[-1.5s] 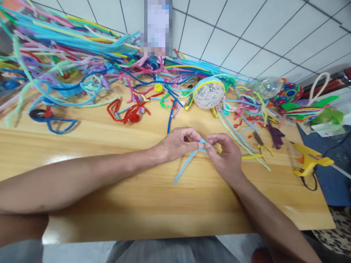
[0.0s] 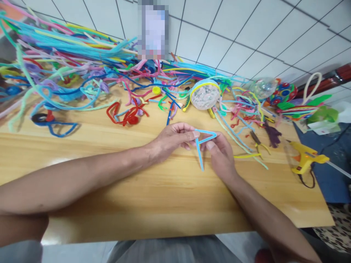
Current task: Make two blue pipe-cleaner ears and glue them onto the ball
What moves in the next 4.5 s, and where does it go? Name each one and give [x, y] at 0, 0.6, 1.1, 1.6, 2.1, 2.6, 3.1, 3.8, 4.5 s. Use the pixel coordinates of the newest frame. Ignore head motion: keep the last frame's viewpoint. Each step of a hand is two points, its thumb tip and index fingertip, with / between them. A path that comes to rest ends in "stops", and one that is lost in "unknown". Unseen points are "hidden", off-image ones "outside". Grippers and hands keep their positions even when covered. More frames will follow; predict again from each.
left hand: [205, 135]/[195, 135] [206, 138]/[199, 138] [203, 138]/[196, 139] [204, 135]/[195, 140] [204, 136]/[195, 140] [200, 134]/[196, 140] [205, 137]/[195, 142] [204, 140]/[197, 138] [197, 128]/[193, 137]
right hand: [207, 141]/[205, 139] [200, 144]/[202, 146] [199, 144]/[201, 146] [198, 146]/[197, 148] [198, 145]/[198, 152] [201, 144]/[201, 152] [198, 145]/[202, 154] [200, 143]/[204, 154] [200, 143]/[203, 152]

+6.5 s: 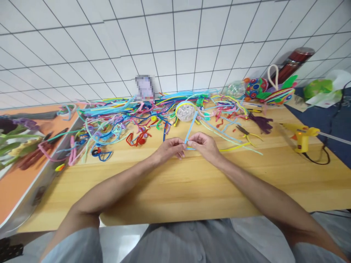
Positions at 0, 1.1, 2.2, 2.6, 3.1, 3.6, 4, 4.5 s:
light blue pipe cleaner bent into a triangle: [188, 139] [185, 144] [189, 146] [187, 150] stops
left hand: [190, 147]/[186, 147] [188, 149]/[185, 155] [187, 147]/[183, 156] [189, 151]/[183, 157] [188, 152]/[185, 155] stops
right hand: [187, 142]/[190, 142] [186, 145]/[187, 143] [185, 144]/[190, 150] stops

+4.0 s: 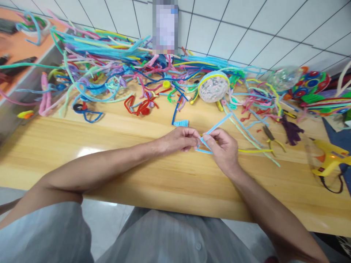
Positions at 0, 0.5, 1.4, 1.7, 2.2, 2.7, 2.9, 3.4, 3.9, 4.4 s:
light blue pipe cleaner bent into a triangle: [205, 142] [204, 142] [203, 144] [200, 142] [205, 138] [204, 138] [204, 135] stops
left hand: [201, 144]/[200, 143] [201, 142]/[199, 144] [200, 135]/[198, 138] [199, 136]/[198, 140] [203, 134]/[199, 137] [207, 133]/[197, 137] [205, 127]/[196, 132] [207, 133]/[196, 134] [207, 136]/[196, 134] [203, 129]/[195, 129]
right hand: [203, 136]/[205, 141] [204, 136]/[205, 141] [205, 141]/[203, 139] [202, 141]/[199, 136] [202, 137]/[207, 129] [200, 138]/[203, 130] [201, 136]/[203, 132] [196, 138]/[202, 142] [197, 138]/[202, 141] [207, 132]/[207, 135]

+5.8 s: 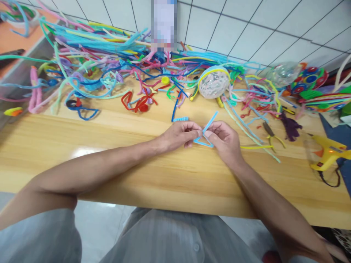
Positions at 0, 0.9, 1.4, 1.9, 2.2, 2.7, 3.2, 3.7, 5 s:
light blue pipe cleaner bent into a triangle: [204, 136] [205, 139] [204, 136] [204, 132] [204, 134] [202, 128] [204, 127] [206, 127] [209, 128]
left hand: [204, 134]/[201, 138] [204, 139]/[200, 138] [201, 134]/[199, 136] [202, 126]/[198, 130] [205, 127]/[198, 131] [205, 121]/[195, 125] [206, 121]/[196, 127] [206, 126]/[197, 131] [220, 133]/[207, 129]
right hand: [203, 133]/[206, 131] [206, 130]/[208, 135] [202, 136]/[202, 136] [202, 138]/[198, 135] [201, 139]/[196, 136] [207, 133]/[212, 127] [200, 136]/[203, 141] [200, 134]/[206, 140] [209, 131]/[209, 133]

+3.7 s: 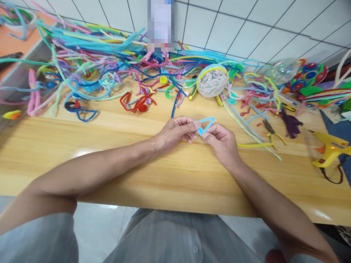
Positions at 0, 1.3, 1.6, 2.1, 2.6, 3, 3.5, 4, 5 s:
light blue pipe cleaner bent into a triangle: [205, 126] [206, 127] [208, 127] [205, 134] [210, 131] [211, 130] [209, 124] [212, 124] [209, 118]
left hand: [206, 125]/[196, 130] [220, 131]/[207, 128] [220, 129]/[207, 128] [212, 127]/[205, 130] [210, 125]/[206, 128] [211, 124]/[206, 127] [211, 117]/[203, 121] [212, 124]/[205, 125] [208, 121]/[201, 122]
right hand: [200, 133]/[206, 139] [209, 130]/[209, 132] [210, 128]/[210, 123] [210, 129]/[206, 129] [207, 132]/[207, 128] [204, 130]/[207, 124] [208, 128]/[212, 129] [209, 128]/[211, 133] [211, 118]/[211, 125]

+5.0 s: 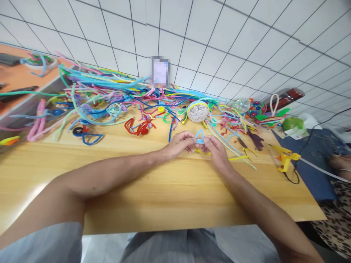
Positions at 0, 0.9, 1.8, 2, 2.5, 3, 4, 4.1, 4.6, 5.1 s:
light blue pipe cleaner bent into a triangle: [200, 137] [201, 145] [197, 141] [196, 140] [194, 139] [199, 140] [199, 143] [196, 145] [184, 160] [186, 163]
woven light blue pipe-cleaner ear: hidden [178, 137] hidden hidden hidden hidden [183, 143] [183, 144] [178, 135] [178, 140]
left hand: [199, 140]/[194, 141] [203, 147]/[199, 149] [204, 144]/[196, 147] [205, 147]/[195, 147] [202, 145]/[192, 144] [193, 149]/[195, 143] [184, 146]/[185, 142] [182, 144]/[185, 140] [176, 142]/[179, 130] [173, 141]/[174, 141]
right hand: [201, 138]/[202, 143] [202, 148]/[202, 148] [199, 147]/[198, 145] [200, 145]/[198, 143] [200, 141]/[198, 138] [207, 140]/[205, 137] [205, 142]/[202, 145] [201, 145]/[199, 146] [192, 157]/[187, 149] [186, 166]/[184, 160]

